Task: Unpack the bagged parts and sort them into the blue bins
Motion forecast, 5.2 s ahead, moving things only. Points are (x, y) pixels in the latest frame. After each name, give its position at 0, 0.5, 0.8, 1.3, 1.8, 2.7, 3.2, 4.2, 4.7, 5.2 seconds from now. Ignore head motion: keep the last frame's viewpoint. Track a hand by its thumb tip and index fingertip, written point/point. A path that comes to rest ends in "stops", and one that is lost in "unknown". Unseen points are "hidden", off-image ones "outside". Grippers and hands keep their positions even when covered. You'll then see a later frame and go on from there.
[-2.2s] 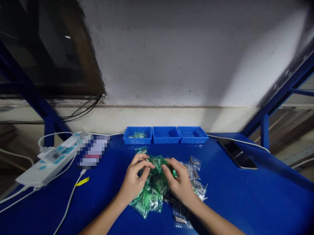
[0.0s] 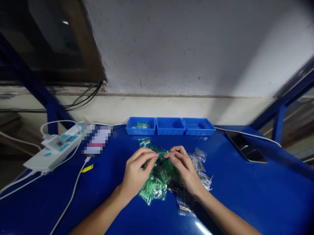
green plastic bag of parts: (162, 158) (159, 155) (159, 153) (161, 153) (158, 154) (160, 149) (159, 157) (160, 156) (131, 105) (143, 126)
left hand: (155, 159)/(159, 157) (150, 151)/(157, 158) (154, 156)/(158, 152) (151, 151)/(158, 158) (153, 158)/(156, 154) (154, 159)/(157, 157) (153, 153)/(158, 159) (152, 151)/(157, 155) (129, 111)/(129, 106) (146, 143)/(137, 138)
right hand: (172, 157)/(166, 160) (170, 159)/(166, 157) (166, 162)/(161, 156) (167, 158)/(163, 154) (163, 161)/(158, 159) (168, 161)/(164, 152) (170, 165)/(159, 155) (168, 161)/(161, 154) (179, 152)/(178, 155) (180, 149)/(180, 152)

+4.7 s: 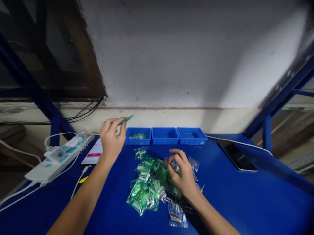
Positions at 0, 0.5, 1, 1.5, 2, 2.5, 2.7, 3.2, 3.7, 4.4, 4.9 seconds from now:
green plastic bag of parts: (127, 119) (139, 137) stops
green plastic bag of parts: (141, 153) (141, 153) (141, 153) (134, 155) (156, 166) (153, 166) (154, 164) (162, 160) (156, 166) (162, 161) (160, 160)
left hand: (125, 125)/(125, 120) (142, 153)/(133, 148) (136, 158)/(135, 147) (135, 154)/(134, 150) (152, 161)/(152, 164) (148, 158)/(149, 165) (145, 159)/(148, 161) (146, 164)/(149, 155) (153, 160)/(154, 163) (153, 163)/(159, 169) (152, 168)/(155, 169)
right hand: (170, 162)/(169, 165) (172, 159)/(172, 162) (167, 164)/(168, 167) (166, 162)/(164, 164) (162, 166)/(163, 172) (160, 169)/(160, 172) (164, 163)/(160, 162) (167, 161)/(165, 156) (161, 173)/(155, 169) (169, 163)/(168, 161) (168, 162)/(164, 163)

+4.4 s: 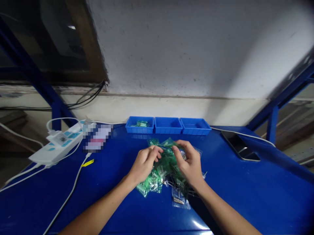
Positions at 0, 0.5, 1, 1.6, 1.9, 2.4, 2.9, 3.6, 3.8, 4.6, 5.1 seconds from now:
green plastic bag of parts: (167, 146) (165, 145) (165, 149) (165, 147) (166, 146) (165, 150) (162, 151) (163, 144) (160, 148) stops
left hand: (157, 147)/(163, 154) (156, 152)/(159, 153) (158, 149)/(161, 153) (158, 155)/(168, 152) (156, 145)/(162, 148) (158, 149)/(161, 149) (154, 142)/(161, 150) (169, 163)/(170, 153) (152, 141)/(161, 148) (153, 151)/(162, 155) (152, 142)/(157, 151)
right hand: (174, 148)/(173, 145) (173, 146)/(168, 148) (173, 150)/(170, 148) (172, 143)/(169, 152) (173, 148)/(171, 143) (171, 145)/(166, 150) (169, 156)/(160, 151) (172, 146)/(170, 145) (169, 153)/(165, 151) (173, 145)/(167, 154) (171, 154)/(166, 153)

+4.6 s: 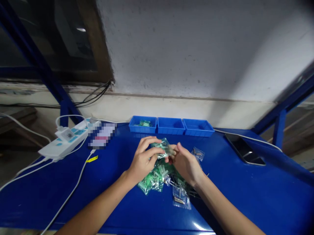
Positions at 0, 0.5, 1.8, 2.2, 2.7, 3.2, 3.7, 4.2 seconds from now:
green plastic bag of parts: (163, 148) (163, 149) (165, 147) (166, 145) (167, 148) (163, 148) (166, 154) (163, 150)
left hand: (156, 150)/(164, 154) (155, 141)/(159, 150) (159, 148)/(162, 146) (161, 147)/(165, 152) (158, 150)/(168, 147) (155, 140)/(162, 148) (163, 155)/(170, 153) (158, 142)/(162, 144)
right hand: (176, 144)/(169, 153) (173, 153)/(168, 152) (170, 149)/(166, 154) (173, 150)/(169, 144) (174, 146)/(167, 151) (172, 155)/(166, 150) (174, 145)/(170, 157) (173, 157)/(164, 153)

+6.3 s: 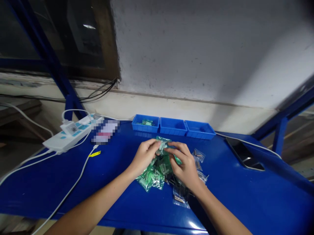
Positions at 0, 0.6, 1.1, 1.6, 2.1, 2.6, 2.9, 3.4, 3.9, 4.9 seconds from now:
green plastic bag of parts: (162, 146) (175, 145) (145, 112) (148, 122) stops
green plastic bag of parts: hidden (159, 142) (159, 142) (159, 142) (164, 146) (170, 143) (169, 144) (169, 144) (170, 143) (164, 148)
left hand: (161, 142)/(163, 147) (170, 154)/(172, 150) (145, 116)/(145, 110) (157, 146)/(155, 139) (165, 149)/(163, 137) (168, 151)/(166, 155) (167, 151)/(167, 156) (168, 153)/(166, 155) (167, 150)/(165, 153) (159, 144)/(158, 146)
right hand: (172, 156)/(164, 151) (179, 144)/(178, 142) (173, 152)/(169, 145) (174, 149)/(171, 146) (171, 148)/(170, 142) (175, 145)/(174, 143) (175, 146)/(174, 145) (174, 146)/(175, 148) (175, 146)/(176, 148) (168, 152)/(165, 146)

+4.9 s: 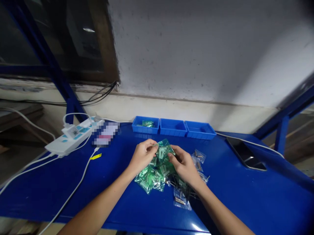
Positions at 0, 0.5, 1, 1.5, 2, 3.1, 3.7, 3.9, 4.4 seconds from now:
left hand: (158, 146)/(158, 148) (158, 151)/(159, 151) (160, 151)/(160, 153) (161, 153)/(161, 155) (162, 152)/(161, 155) (160, 150)/(160, 153) (158, 145)/(160, 151) (159, 150)/(160, 152) (157, 152)/(158, 154)
right hand: (168, 153)/(165, 147) (169, 157)/(164, 150) (170, 158)/(163, 151) (169, 154)/(165, 150) (170, 155)/(164, 150) (172, 158)/(166, 158) (170, 155)/(164, 151) (170, 155)/(164, 151) (171, 158)/(165, 154)

